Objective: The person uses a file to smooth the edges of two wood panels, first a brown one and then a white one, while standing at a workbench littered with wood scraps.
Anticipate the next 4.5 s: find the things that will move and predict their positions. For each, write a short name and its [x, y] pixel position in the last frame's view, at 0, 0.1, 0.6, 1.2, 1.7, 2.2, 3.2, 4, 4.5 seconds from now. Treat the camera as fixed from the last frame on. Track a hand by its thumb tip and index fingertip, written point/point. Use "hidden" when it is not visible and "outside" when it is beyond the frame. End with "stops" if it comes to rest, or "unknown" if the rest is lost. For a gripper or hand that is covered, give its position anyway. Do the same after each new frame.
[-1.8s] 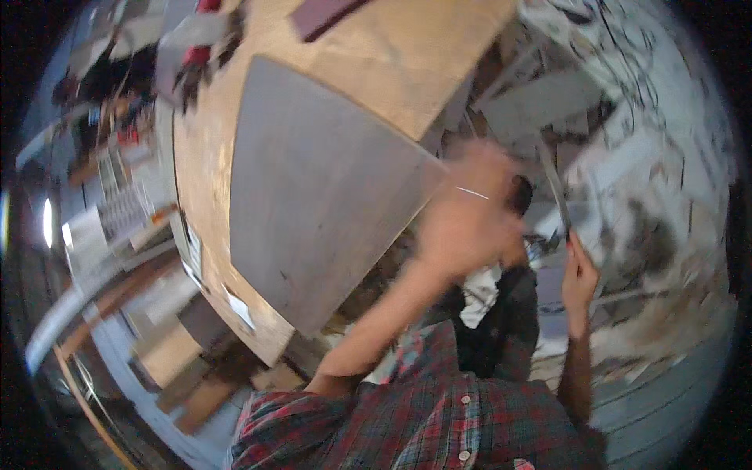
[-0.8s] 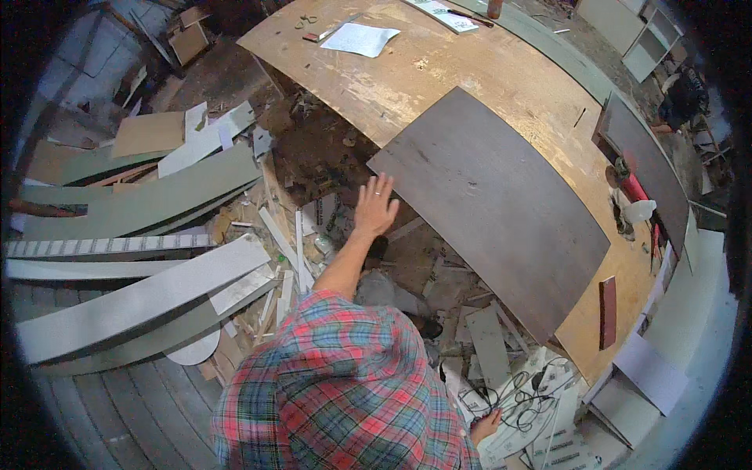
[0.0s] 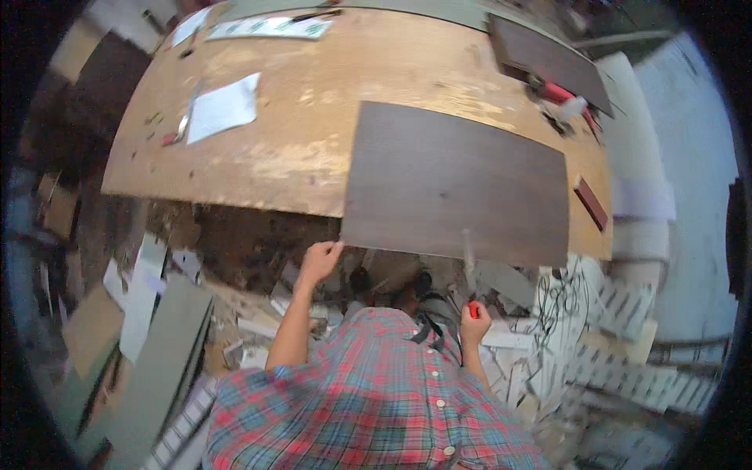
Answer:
brown wood panel: [461, 182] [461, 182] [457, 192] [451, 202] [431, 196] [426, 191] [432, 207] [410, 246] [407, 245]
metal file with red handle: [471, 276] [505, 277] [505, 285] [497, 293] [511, 272] [521, 197] [427, 314] [383, 332] [391, 319]
left hand: [340, 243]/[337, 250] [320, 238]/[317, 243] [369, 152]/[360, 132] [405, 132]/[389, 127] [349, 140]/[336, 148] [324, 211]/[318, 218] [374, 248]/[370, 255] [369, 236]/[381, 237] [369, 232]/[381, 235]
right hand: [465, 303]/[469, 303] [482, 299]/[481, 306] [485, 272]/[489, 273] [485, 274]/[484, 276] [486, 252]/[488, 255] [492, 205]/[490, 212] [410, 333]/[433, 322] [352, 367]/[369, 358] [365, 353]/[382, 342]

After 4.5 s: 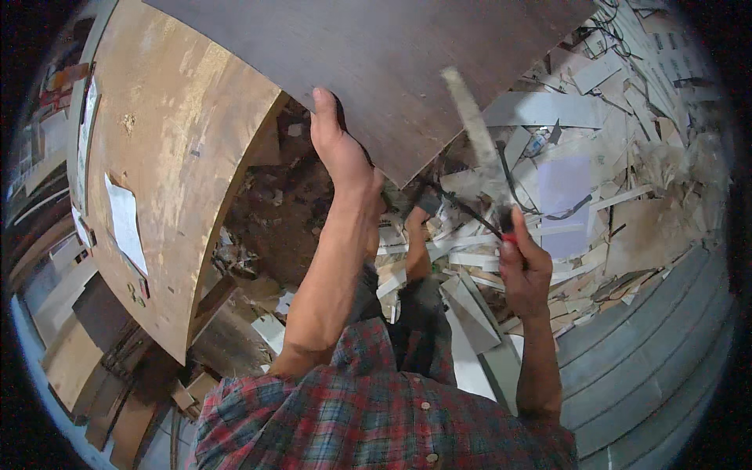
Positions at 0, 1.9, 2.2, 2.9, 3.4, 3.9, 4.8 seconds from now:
brown wood panel: [399, 53] [423, 50] [434, 45] [376, 26] [355, 17] [342, 18] [347, 8]
metal file with red handle: [489, 159] [465, 153] [432, 143] [424, 106] [445, 140] [490, 153] [514, 84]
left hand: [313, 91]/[342, 75] [320, 90]/[348, 72] [337, 95]/[342, 82] outside outside outside outside
right hand: [503, 241]/[511, 205] [447, 241]/[462, 201] [447, 238]/[462, 198] [504, 188]/[480, 150] [525, 196]/[498, 165] [556, 194]/[533, 160] [578, 142]/[555, 106]

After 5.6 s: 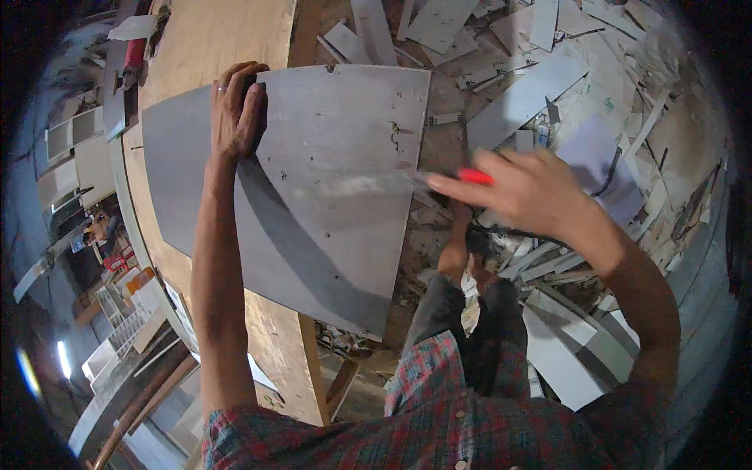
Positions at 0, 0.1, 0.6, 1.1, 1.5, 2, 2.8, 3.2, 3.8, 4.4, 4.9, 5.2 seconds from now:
brown wood panel: [288, 188] [288, 189] [282, 187] [282, 185] [278, 183] [279, 189] [279, 189] [279, 189] [270, 176] [249, 184] [232, 196] [222, 202]
metal file with red handle: [394, 183] [449, 210] [427, 158] [382, 96] [393, 60] outside [454, 91] [379, 324] [635, 58] [448, 196] [453, 202] [501, 147]
left hand: [254, 85]/[258, 68] [257, 83]/[261, 66] [258, 86]/[261, 68] [260, 85]/[263, 68] [260, 86]/[262, 67] [305, 95]/[291, 51] [521, 334]/[528, 304] [323, 359]/[327, 345] [337, 274]/[361, 271] [229, 246]/[228, 245] [210, 208]/[222, 194] [216, 230]/[221, 218]
right hand: [500, 193]/[446, 185] [528, 202]/[480, 194] [525, 166]/[475, 154] [493, 120]/[439, 103] [506, 96]/[450, 79] [515, 30]/outside [528, 132]/[500, 106] [443, 310]/[407, 317] [608, 86]/[607, 89] [425, 226]/[436, 225] [442, 232]/[454, 226] [485, 179]/[502, 193]

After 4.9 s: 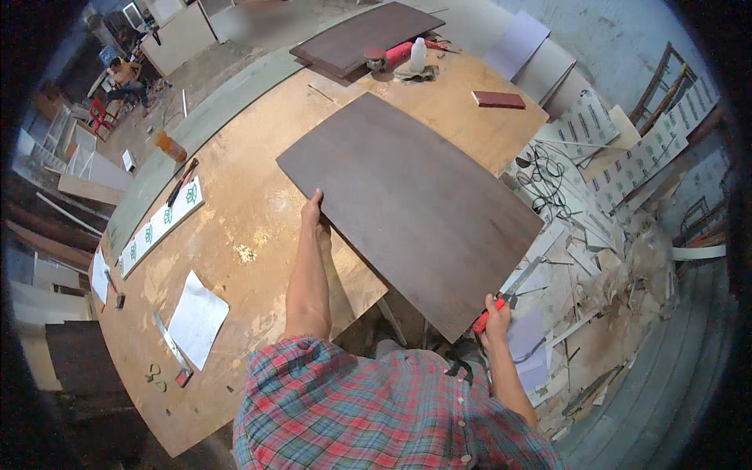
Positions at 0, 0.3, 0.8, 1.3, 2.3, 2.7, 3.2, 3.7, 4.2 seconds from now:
brown wood panel: [405, 206] [429, 206] [443, 238] [423, 214] [412, 228] [418, 226] [436, 214] [456, 202] [461, 201]
metal file with red handle: [511, 288] [543, 273] [536, 195] [497, 130] [525, 292] [510, 281] [513, 248] [525, 218] [520, 188]
left hand: [337, 188]/[343, 190] [342, 203]/[344, 202] [375, 315]/[370, 308] [415, 290]/[412, 291] [345, 342]/[345, 340] [396, 271]/[386, 249] [443, 169]/[436, 151] stops
right hand: [498, 299]/[502, 301] [532, 282]/[533, 290] [541, 216]/[536, 216] [503, 154]/[502, 156] [527, 310]/[530, 292] [518, 313]/[520, 296] [538, 269]/[529, 255] [551, 238]/[541, 223] [548, 219]/[538, 204]

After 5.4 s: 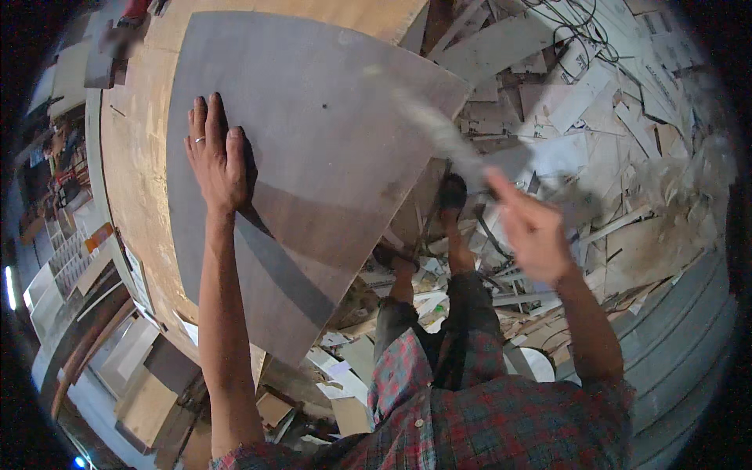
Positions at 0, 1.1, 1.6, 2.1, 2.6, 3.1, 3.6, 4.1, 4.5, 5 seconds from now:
brown wood panel: [300, 170] [282, 177] [276, 173] [283, 161] [283, 162] [283, 163] [290, 175] [290, 175] [298, 181] [292, 188]
metal file with red handle: [444, 135] [447, 110] [543, 166] [511, 173] [463, 146] [474, 133] [453, 193] [437, 186] [389, 195] [404, 192]
left hand: [236, 128]/[216, 95] [228, 129]/[211, 97] [299, 134]/[271, 86] [433, 106]/[436, 88] [387, 108]/[373, 62] [391, 101]/[371, 58] [412, 130]/[415, 104] [367, 138]/[372, 125] [250, 164]/[239, 130] [219, 191]/[206, 159]
right hand: [488, 209]/[476, 166] [505, 182]/[492, 146] [545, 217]/[551, 182] [521, 233]/[516, 199] [492, 218]/[483, 184] [509, 204]/[507, 169] [505, 258]/[498, 227] [479, 259]/[473, 229] [446, 258]/[437, 229] [454, 263]/[447, 232]

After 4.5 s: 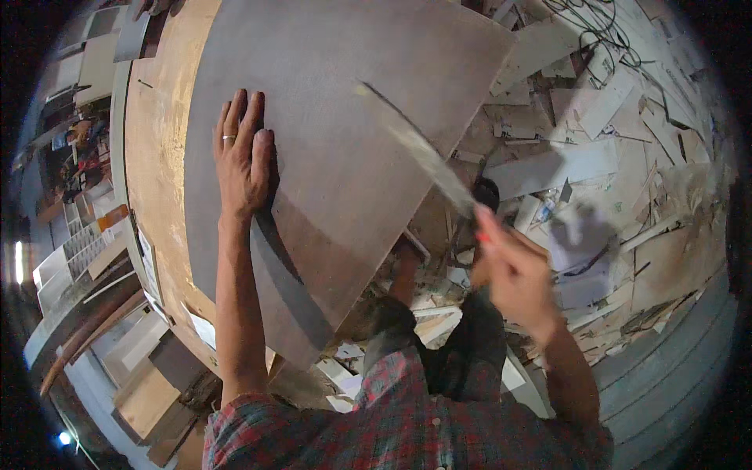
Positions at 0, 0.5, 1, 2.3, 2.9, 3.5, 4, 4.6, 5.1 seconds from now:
brown wood panel: [329, 153] [321, 166] [330, 170] [308, 233] [319, 247] [319, 260] [327, 271] [323, 274] [319, 277]
metal file with red handle: [432, 162] [449, 161] [401, 198] [436, 206] [356, 343] [341, 340] [329, 335] [316, 336] [361, 346]
left hand: [278, 127]/[269, 91] [241, 160]/[231, 126] [227, 172]/[213, 142] [251, 189]/[235, 161] [212, 256]/[193, 244] [208, 255]/[189, 244] stops
right hand: [496, 237]/[488, 201] [503, 244]/[496, 207] [454, 266]/[443, 234] [443, 304]/[448, 270] [391, 376]/[377, 364] [373, 375]/[361, 363] [359, 371]/[351, 357] [345, 368]/[337, 353] [395, 382]/[370, 374]

